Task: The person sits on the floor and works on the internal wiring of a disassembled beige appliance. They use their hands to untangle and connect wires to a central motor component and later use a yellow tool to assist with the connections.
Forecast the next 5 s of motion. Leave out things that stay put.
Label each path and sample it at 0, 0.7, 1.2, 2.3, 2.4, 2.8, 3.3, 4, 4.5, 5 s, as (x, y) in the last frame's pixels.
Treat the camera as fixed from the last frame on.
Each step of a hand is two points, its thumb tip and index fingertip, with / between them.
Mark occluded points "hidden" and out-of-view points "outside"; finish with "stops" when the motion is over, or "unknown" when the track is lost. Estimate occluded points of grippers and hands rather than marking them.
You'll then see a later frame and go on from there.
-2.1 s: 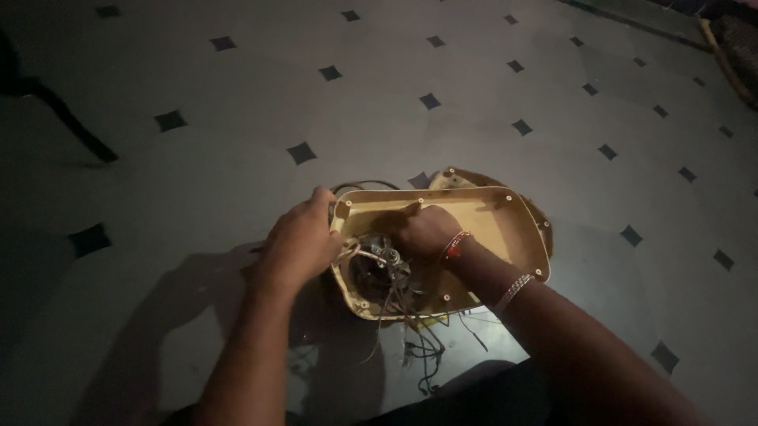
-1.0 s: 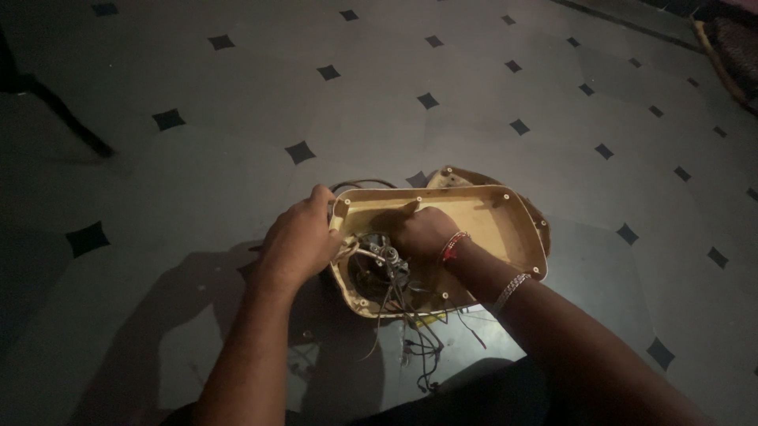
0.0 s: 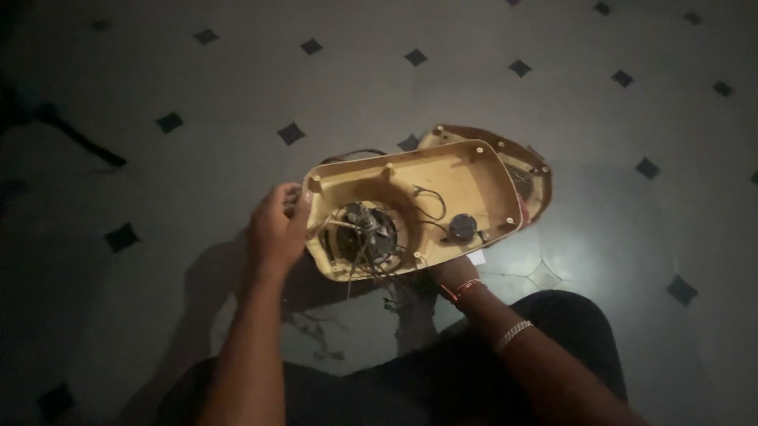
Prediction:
yellow screwdriver: hidden (566, 131) (406, 173) (396, 184) (395, 185) (394, 184) (394, 184) (395, 179) (390, 186) (389, 182)
left hand: (308, 194)/(297, 187) (338, 182)/(321, 167) (342, 183)/(330, 155) (341, 187)/(328, 158) (341, 187)/(328, 158) (341, 188)/(329, 159) (343, 187)/(329, 160) (341, 185)/(330, 157) (339, 181)/(332, 169) (338, 182)/(330, 168)
right hand: (429, 264)/(427, 256) (537, 143)/(564, 100) (411, 175)/(405, 163) (397, 180)/(400, 174) (396, 179)/(401, 174) (398, 179)/(402, 173) (398, 178)/(402, 172) (397, 183)/(397, 171) (391, 191)/(394, 180) (391, 187)/(396, 176)

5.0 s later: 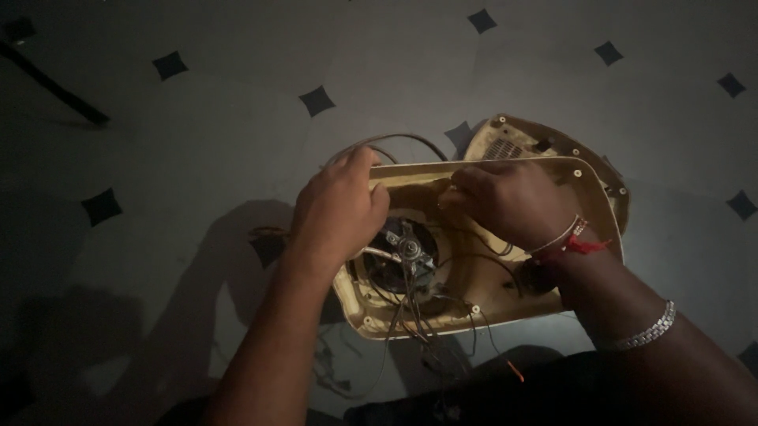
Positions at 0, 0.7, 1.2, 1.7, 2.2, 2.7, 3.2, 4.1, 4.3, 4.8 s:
beige appliance housing with motor: (476, 246) (474, 245) (478, 244) (478, 244) (486, 252) (482, 252) (484, 254) (483, 270) stops
left hand: (379, 187)/(370, 166) (421, 194)/(424, 179) (435, 210)/(437, 194) (436, 196)/(445, 181) (411, 197)/(406, 183) (408, 201)/(405, 189) (411, 202)/(408, 189) (419, 214)/(421, 200) (423, 231)/(417, 207) (423, 204)/(432, 197)
right hand: (445, 200)/(453, 185) (434, 202)/(449, 190) (449, 204)/(467, 204) (464, 214)/(461, 185) (462, 210)/(459, 185) (462, 207)/(455, 186) (450, 209)/(445, 191) (433, 202)/(470, 206) (438, 202)/(472, 205) (450, 210)/(451, 199)

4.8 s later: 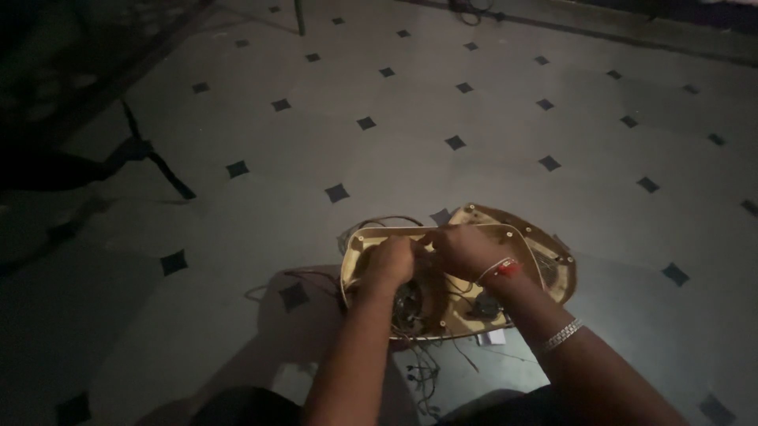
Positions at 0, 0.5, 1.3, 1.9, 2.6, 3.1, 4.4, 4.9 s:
left hand: (408, 254)/(415, 251) (409, 236)/(413, 243) (416, 247)/(420, 247) (410, 250)/(417, 245) (420, 251)/(415, 250) stops
right hand: (425, 256)/(427, 249) (444, 250)/(445, 254) (430, 249)/(425, 248) (429, 247)/(430, 248) (428, 244)/(427, 245) (422, 247)/(427, 251) (432, 250)/(431, 249) (428, 251)/(434, 249)

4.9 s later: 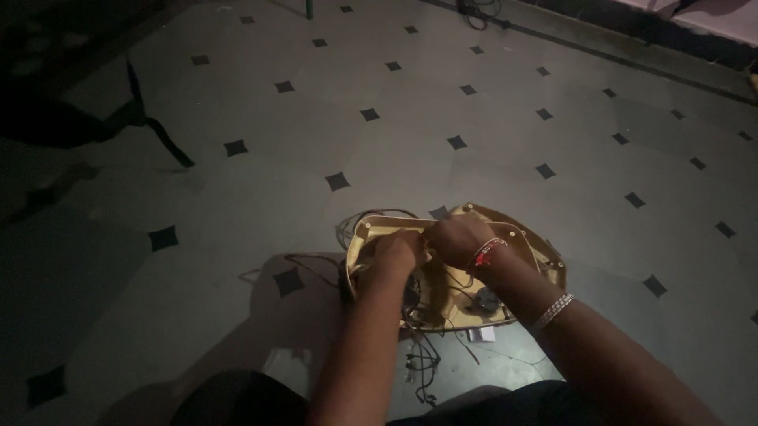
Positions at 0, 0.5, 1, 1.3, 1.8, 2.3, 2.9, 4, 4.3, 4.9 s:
yellow screwdriver: hidden hidden (372, 245) (373, 250) (370, 244) (372, 241) (371, 248) hidden hidden (465, 276)
left hand: (424, 249)/(416, 245) (381, 216)/(378, 205) (364, 235)/(364, 219) (362, 235)/(364, 223) (359, 232)/(360, 223) (360, 234)/(357, 225) (357, 236)/(358, 224) (354, 239)/(356, 223) (356, 238)/(355, 217) (382, 272)/(401, 251)
right hand: (432, 246)/(437, 245) (441, 237)/(441, 236) (384, 238)/(380, 223) (378, 240)/(374, 226) (378, 244)/(385, 234) (379, 246)/(385, 234) (377, 255)/(383, 241) (369, 246)/(370, 234) (369, 248)/(375, 239) (478, 286)/(480, 277)

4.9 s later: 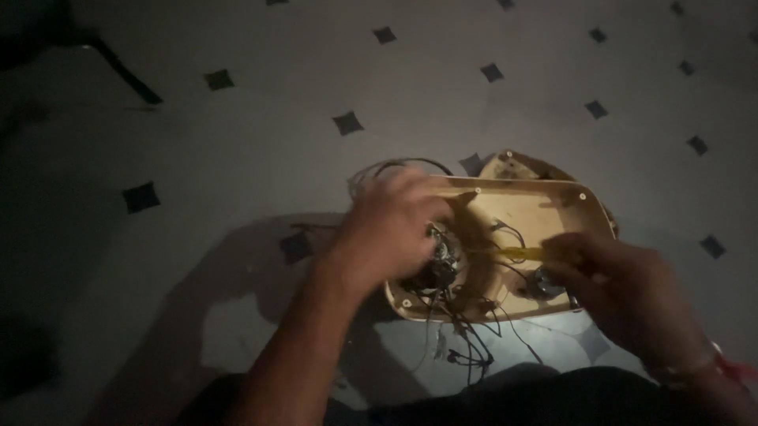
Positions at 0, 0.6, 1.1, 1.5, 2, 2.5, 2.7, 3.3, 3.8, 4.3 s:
yellow screwdriver: (527, 253) (651, 259) (555, 271) (486, 280) (406, 290) (404, 288) hidden hidden hidden hidden
bundle of thin wires: (462, 323) (510, 225) (501, 217) stops
left hand: (424, 246)/(446, 221) (463, 230)/(457, 213) (444, 221)/(413, 160) (434, 204)/(414, 167) (432, 202)/(415, 166) (433, 202)/(415, 167) (432, 203)/(416, 164) (402, 286)/(400, 271) (399, 282)/(406, 275) (412, 179)/(407, 163)
right hand: (546, 267)/(546, 254) (685, 285)/(676, 268) (440, 299)/(437, 282) (423, 299)/(417, 276) (422, 300)/(418, 281) (420, 303)/(417, 287) (396, 281)/(426, 286) (398, 270)/(428, 277) (418, 282)/(416, 270) (426, 295)/(402, 269)

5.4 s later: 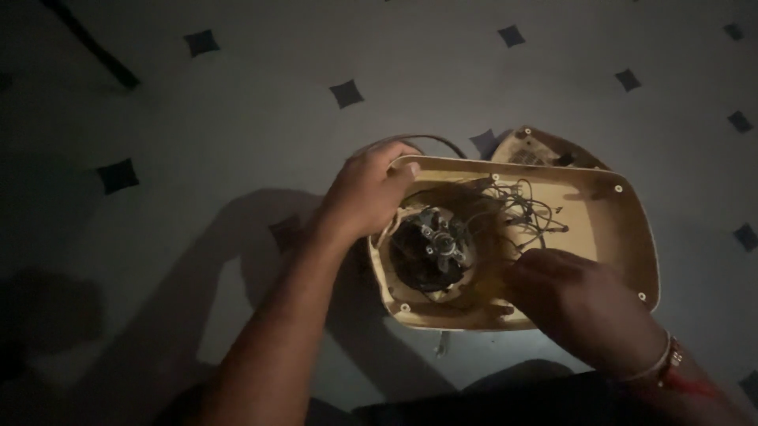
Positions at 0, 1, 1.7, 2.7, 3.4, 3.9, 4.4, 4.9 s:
yellow screwdriver: (495, 284) (505, 277) (502, 279) (505, 286) (506, 279) (506, 275) (510, 273) hidden
left hand: (413, 163)/(414, 155) (411, 160)/(413, 158) (412, 158)/(413, 157) (490, 282)/(492, 276) (488, 268)/(487, 280) (485, 275)/(482, 284) (487, 274)/(486, 282) (492, 269)/(489, 279)
right hand: (509, 296)/(497, 279) (514, 280)/(526, 272) (503, 282)/(517, 275) (519, 284)/(502, 271) (509, 285)/(508, 272) (506, 283)/(514, 279) (506, 287)/(516, 274) (511, 289)/(511, 273)

